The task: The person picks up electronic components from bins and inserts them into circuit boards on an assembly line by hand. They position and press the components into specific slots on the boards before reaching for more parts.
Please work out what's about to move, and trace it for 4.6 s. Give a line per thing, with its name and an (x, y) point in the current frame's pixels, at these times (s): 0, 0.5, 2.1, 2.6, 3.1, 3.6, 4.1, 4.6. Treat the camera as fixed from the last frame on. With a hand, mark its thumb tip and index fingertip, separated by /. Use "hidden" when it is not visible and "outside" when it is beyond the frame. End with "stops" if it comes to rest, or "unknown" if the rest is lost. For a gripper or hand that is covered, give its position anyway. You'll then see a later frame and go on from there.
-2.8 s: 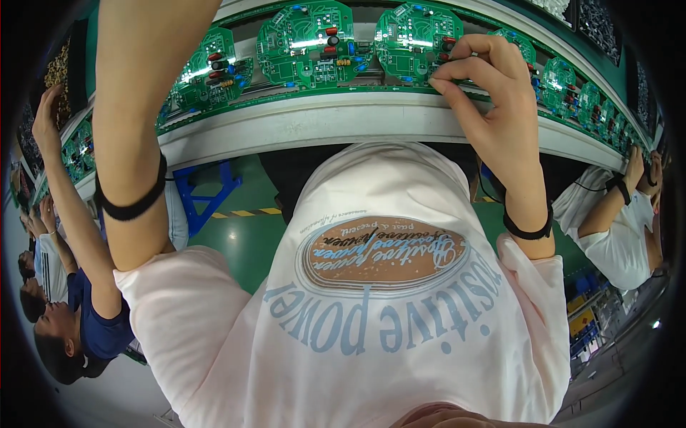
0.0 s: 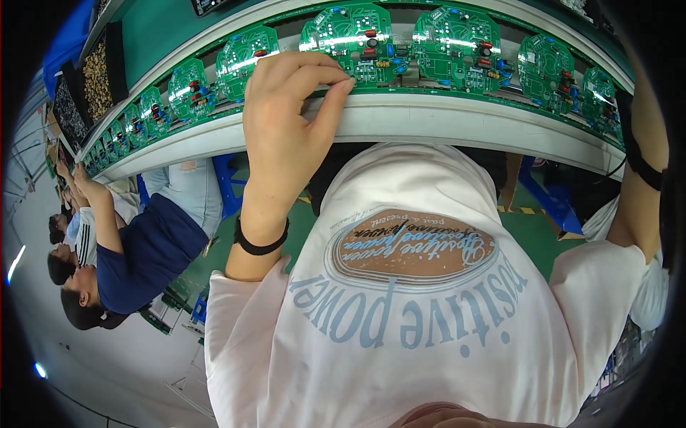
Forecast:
small white connector: hidden hidden (458, 42) (487, 48) stops
left hand: (342, 86)/(338, 79) (359, 85)/(355, 74) unknown

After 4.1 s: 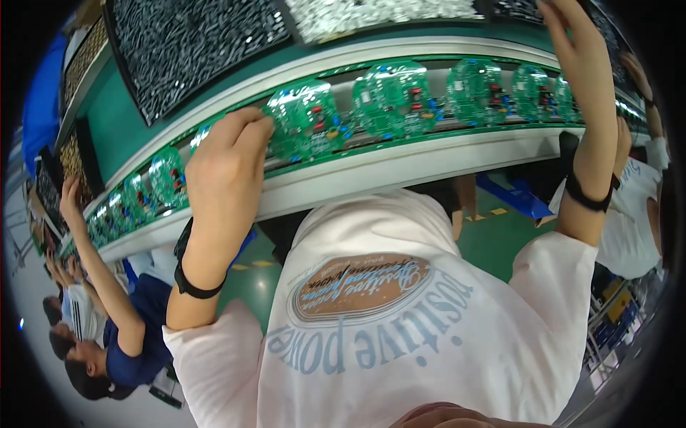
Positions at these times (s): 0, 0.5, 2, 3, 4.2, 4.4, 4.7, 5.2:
small black component: hidden hidden (418, 91) (424, 92) (431, 89) (433, 87) (436, 86) (441, 85)
small black component: hidden hidden hidden (333, 98) (344, 107) (346, 104) (348, 104) (354, 105)
left hand: (265, 135)/(269, 125) (257, 124)/(254, 106) outside (306, 95)/(324, 82) (333, 107)/(341, 97) (334, 107)/(344, 95) (336, 103)/(347, 93) (341, 106)/(349, 95)
right hand: outside outside (423, 84)/(424, 77) (439, 96)/(433, 85) (444, 93)/(439, 83) (447, 93)/(443, 85) (450, 95)/(448, 87) unknown

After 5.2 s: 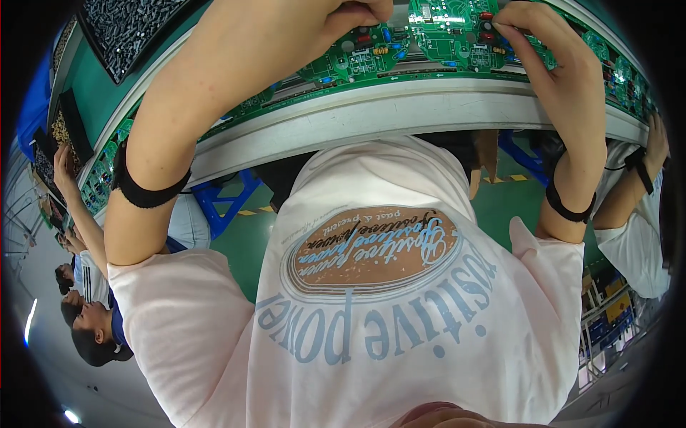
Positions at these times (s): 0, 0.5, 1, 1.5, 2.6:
left hand: (365, 23)/(376, 11) (388, 24)/(393, 15) (383, 26)/(384, 16) unknown

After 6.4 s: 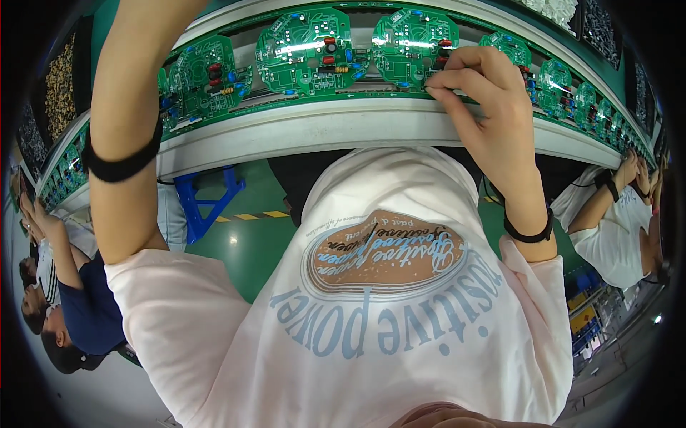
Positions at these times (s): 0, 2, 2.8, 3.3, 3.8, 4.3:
small white connector: hidden hidden hidden (522, 63) (396, 48) (405, 51)
left hand: outside (295, 99)/(299, 89) (298, 94)/(311, 76) outside unknown

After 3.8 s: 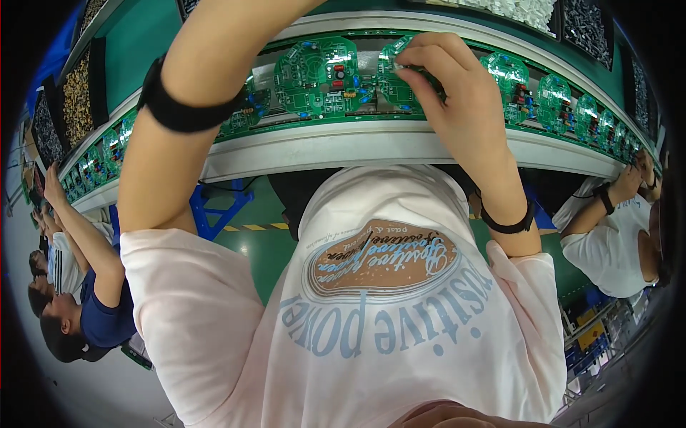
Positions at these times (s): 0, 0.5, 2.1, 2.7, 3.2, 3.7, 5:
small white connector: (398, 66) (406, 68) hidden (428, 63) stops
small black component: hidden hidden hidden hidden (569, 70) (469, 73) (478, 78)
left hand: outside (275, 54)/(282, 40) (290, 78)/(290, 63) unknown

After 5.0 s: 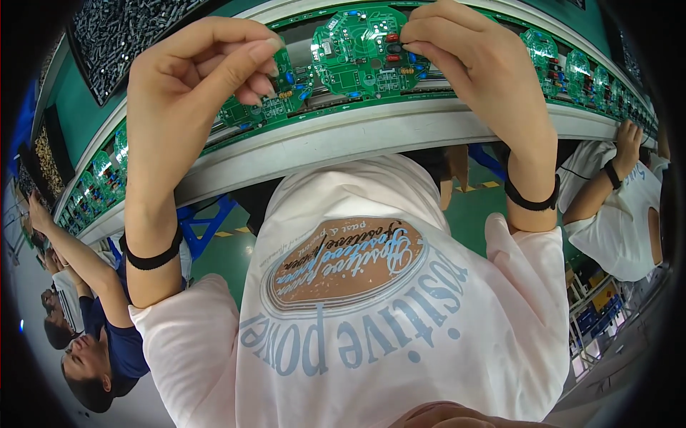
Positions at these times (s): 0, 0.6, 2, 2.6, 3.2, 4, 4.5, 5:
small black component: (402, 45) (412, 48) (432, 37) (433, 44) (432, 44) (440, 42) (445, 44) (401, 45)
small black component: hidden (265, 55) (303, 53) (306, 58) (300, 61) (314, 58) hidden hidden
left hand: (247, 53)/(264, 39) (233, 64)/(258, 46) (280, 55)/(290, 42) (283, 56)/(294, 41) (310, 69)/(309, 54) (299, 63)/(300, 51) (305, 55)/(303, 42) (317, 45)/(334, 30)
right hand: (415, 49)/(421, 42) (433, 52)/(420, 36) (455, 46)/(463, 39) (449, 51)/(446, 39) (452, 45)/(448, 33) (459, 49)/(450, 35) (463, 47)/(449, 31) (382, 53)/(365, 38)

